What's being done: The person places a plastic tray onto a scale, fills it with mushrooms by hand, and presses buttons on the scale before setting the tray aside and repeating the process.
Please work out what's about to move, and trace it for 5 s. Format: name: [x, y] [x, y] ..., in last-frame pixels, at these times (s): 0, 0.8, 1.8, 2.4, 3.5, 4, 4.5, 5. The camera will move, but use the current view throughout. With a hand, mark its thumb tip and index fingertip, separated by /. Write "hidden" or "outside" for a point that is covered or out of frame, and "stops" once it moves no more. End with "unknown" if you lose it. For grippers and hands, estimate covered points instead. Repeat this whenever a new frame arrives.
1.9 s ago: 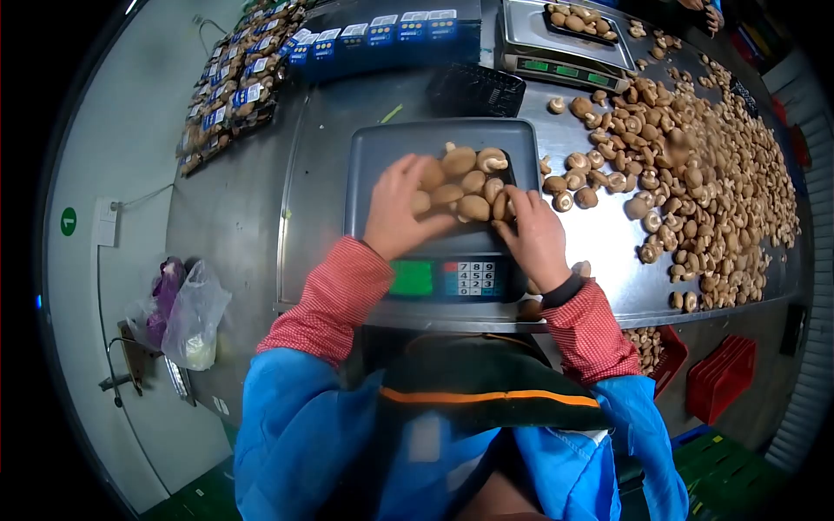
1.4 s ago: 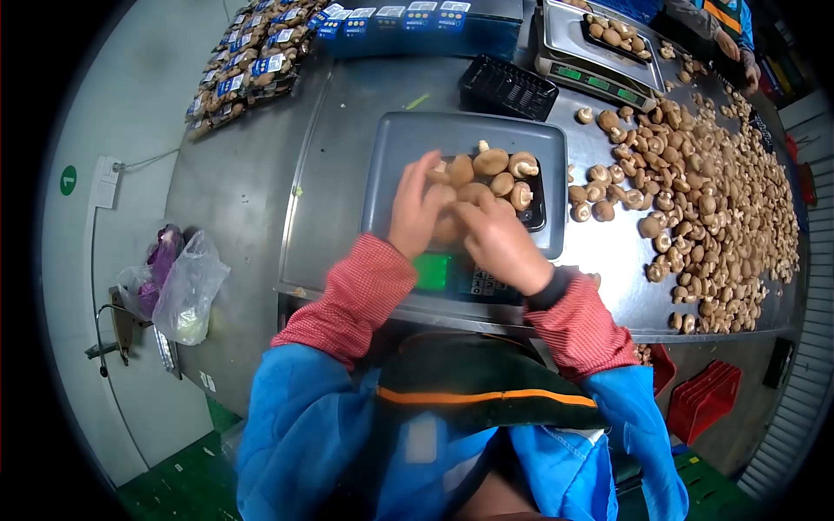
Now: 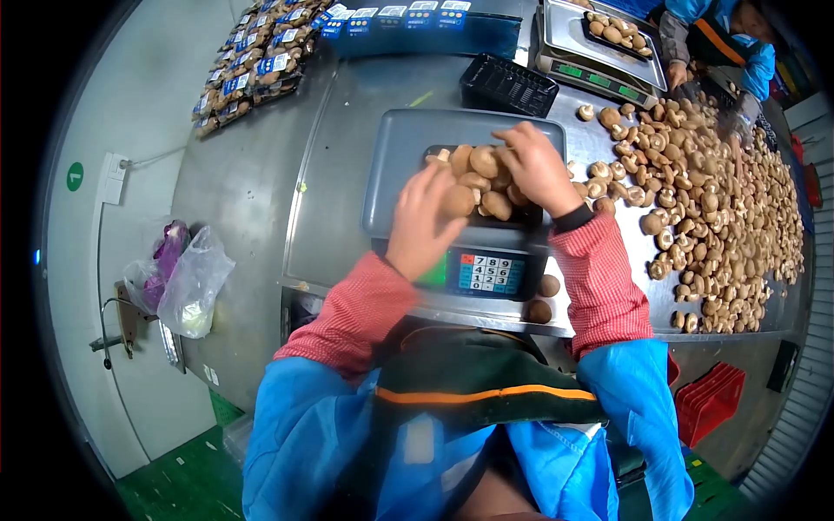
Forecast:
black plastic tray: [480, 184] [480, 184] [476, 180] [475, 107] [429, 15] outside stops
black plastic tray: [509, 86] [509, 86] [509, 86] [509, 86] [511, 89] [511, 88] [543, 106] [641, 308]
brown mushroom: [549, 285] [552, 282] [488, 202] [485, 117] [442, 20] outside hidden hidden
left hand: [454, 216]/[445, 171] [422, 204]/[413, 193] [419, 197]/[419, 174] [415, 122]/[414, 102] [384, 33]/[383, 24] outside [515, 74]/[510, 65] [634, 222]/[646, 196]
right hand: [511, 150]/[505, 142] [544, 283]/[552, 277] [528, 219]/[530, 192] [520, 107]/[524, 104] [518, 108]/[522, 108] [518, 108]/[522, 108] [539, 154]/[551, 145] [662, 309]/[668, 303]

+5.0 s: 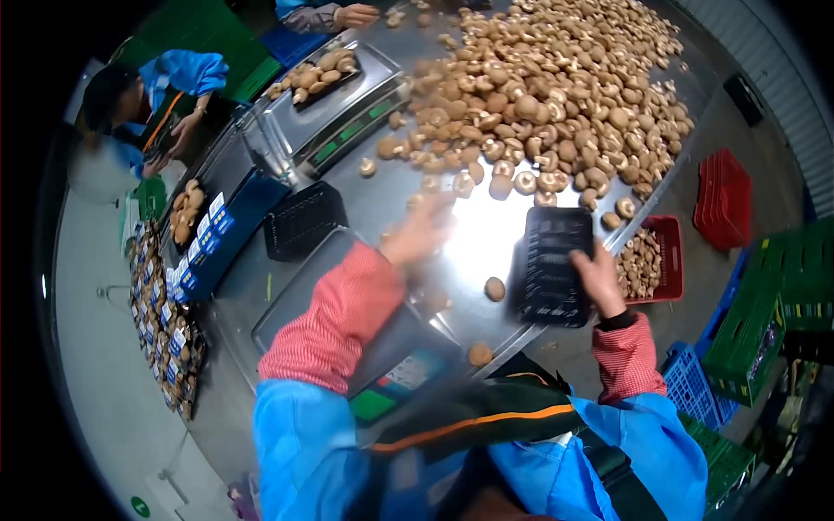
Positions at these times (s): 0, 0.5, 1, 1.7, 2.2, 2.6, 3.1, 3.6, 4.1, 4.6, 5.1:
black plastic tray: [556, 266] [533, 217] [529, 212] [467, 239] [348, 308] [339, 315] stops
small brown mushroom: hidden hidden hidden hidden hidden hidden [430, 254] [430, 254] [449, 245] [637, 268] hidden
brown mushroom: hidden hidden hidden hidden hidden hidden [491, 292] [491, 292] [491, 292] [491, 292] [469, 285]
left hand: [460, 231]/[454, 192] [469, 210]/[453, 152] [535, 239]/[516, 182] [406, 260]/[416, 243] [293, 331]/[300, 321] [310, 362]/[287, 349] [306, 369]/[292, 358] [340, 371]/[314, 354] [330, 367]/[305, 352] [332, 355]/[310, 341] [282, 374]/[268, 362]
right hand: [572, 251]/[576, 235] [551, 200]/[561, 185] [556, 188]/[547, 184] [509, 224]/[490, 212] [417, 296]/[413, 280] [437, 299]/[429, 279] [331, 377]/[306, 373] [432, 260]/[421, 255] [459, 261]/[454, 244] [649, 255]/[639, 256] [462, 292]/[467, 273]

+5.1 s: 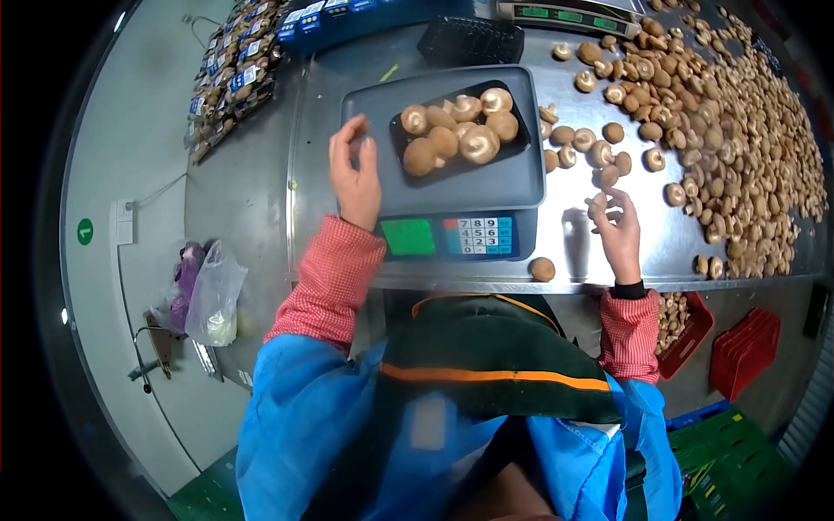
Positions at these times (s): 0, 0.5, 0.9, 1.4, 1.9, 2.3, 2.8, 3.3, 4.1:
black plastic tray: [460, 132] [460, 132] [460, 132] [457, 127] [442, 110] outside outside outside outside
black plastic tray: [470, 42] [470, 42] [470, 42] [470, 42] [470, 42] [472, 38] [467, 28] [537, 136] [673, 215]
large brown mushroom: [420, 156] [420, 156] [420, 156] [412, 145] [389, 115] [345, 5] outside hidden hidden
brown mushroom: [598, 204] [453, 124] [461, 123] [463, 115] [443, 89] outside hidden hidden hidden
left hand: [367, 142]/[362, 121] [397, 154]/[395, 133] [381, 170]/[379, 162] [403, 166]/[396, 161] [381, 131]/[377, 117] [337, 20]/[333, 13] outside [497, 96]/[520, 70] [590, 89]/[602, 44]
right hand: [591, 204]/[601, 194] [455, 128]/[456, 107] [546, 133]/[547, 125] [476, 161]/[482, 138] [511, 47]/[515, 46] [480, 62]/[485, 59] [482, 37]/[486, 34] [564, 155]/[599, 115] [693, 219]/[707, 219]

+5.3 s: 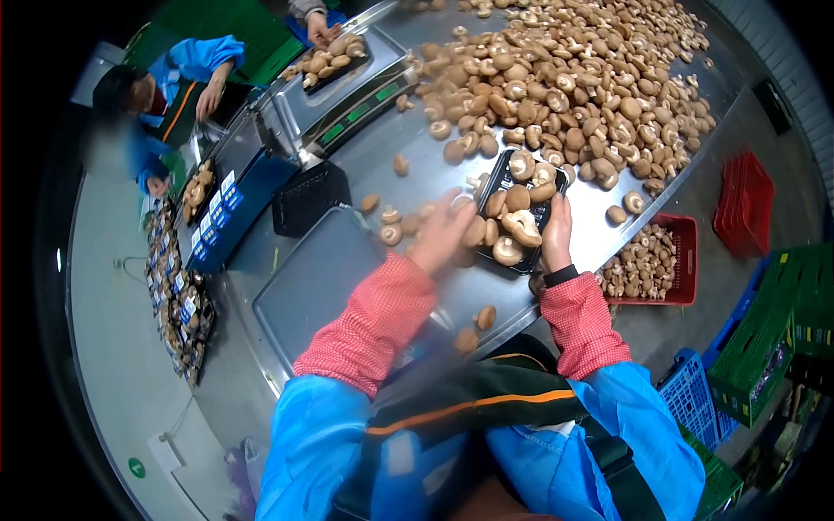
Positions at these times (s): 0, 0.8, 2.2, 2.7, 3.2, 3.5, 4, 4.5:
black plastic tray: [516, 211] [329, 295] [315, 304] [315, 306] [310, 317] [310, 317] [316, 305] [321, 305]
large brown mushroom: hidden hidden [399, 292] [464, 238] [284, 318] [300, 318] [314, 311] [314, 310]
left hand: [471, 208]/[461, 191] [309, 287]/[306, 268] [337, 317]/[305, 290] [317, 323]/[277, 300] [282, 333]/[273, 321] [294, 334]/[278, 322] [337, 319]/[295, 288] [325, 311]/[285, 284]
right hand: [558, 192]/[543, 186] [414, 272]/[415, 264] [324, 320]/[312, 303] [463, 249]/[462, 233] [291, 310]/[286, 295] [296, 296]/[291, 288] [334, 287]/[324, 281] [334, 289]/[317, 271]

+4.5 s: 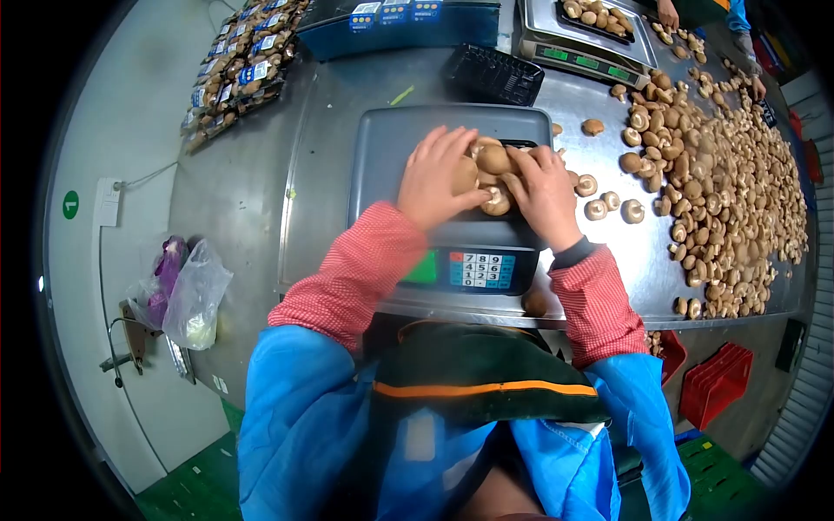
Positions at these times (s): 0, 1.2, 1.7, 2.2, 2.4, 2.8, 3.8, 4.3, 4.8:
black plastic tray: [489, 178] [468, 181] [468, 181] [468, 178] [464, 181] [464, 185] [459, 161] outside outside
large brown mushroom: [463, 175] [441, 170] [440, 170] [398, 185] [407, 202] [567, 298] [567, 282] hidden hidden
left hand: [478, 185]/[467, 127] [441, 182]/[438, 141] [448, 189]/[442, 146] [406, 200]/[392, 166] [418, 220]/[404, 181] [520, 314]/[540, 274] [394, 174]/[399, 156] [372, 18]/[368, 8] outside
right hand: [512, 176]/[515, 148] [603, 182]/[606, 174] [588, 184]/[596, 170] [462, 174]/[455, 153] [465, 165]/[466, 155] [567, 296]/[559, 278] [577, 216]/[574, 210] [492, 102]/[501, 94] [500, 94]/[503, 91]

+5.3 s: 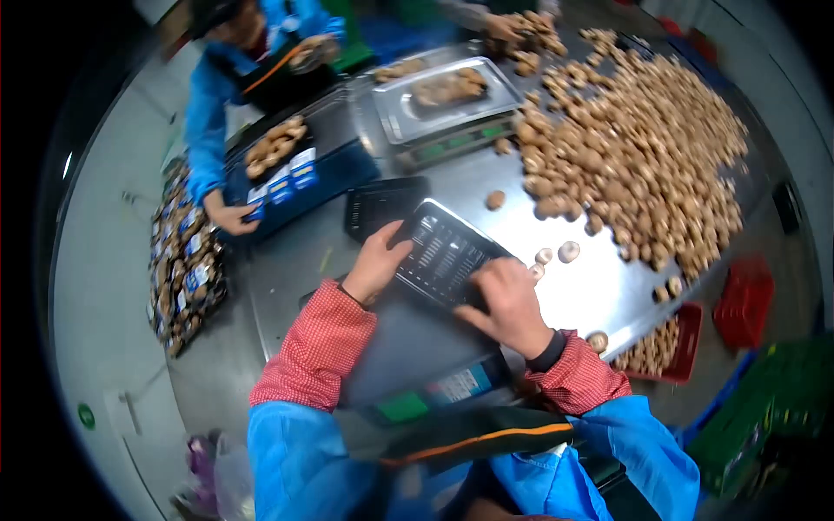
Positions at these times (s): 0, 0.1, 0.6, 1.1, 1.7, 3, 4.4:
black plastic tray: [450, 258] [499, 295] [626, 288] [611, 235] [615, 259] [513, 292] [408, 332]
left hand: [415, 242]/[420, 226] [468, 265]/[475, 247] [538, 203]/[516, 161] [542, 206]/[534, 152] [585, 250]/[586, 199] [443, 297]/[448, 277] [424, 355]/[375, 305]
right hand: [466, 305]/[478, 280] [522, 301]/[547, 263] [643, 281]/[648, 277] [624, 235]/[629, 230] [627, 256]/[635, 249] [555, 295]/[528, 302] [415, 331]/[411, 310]

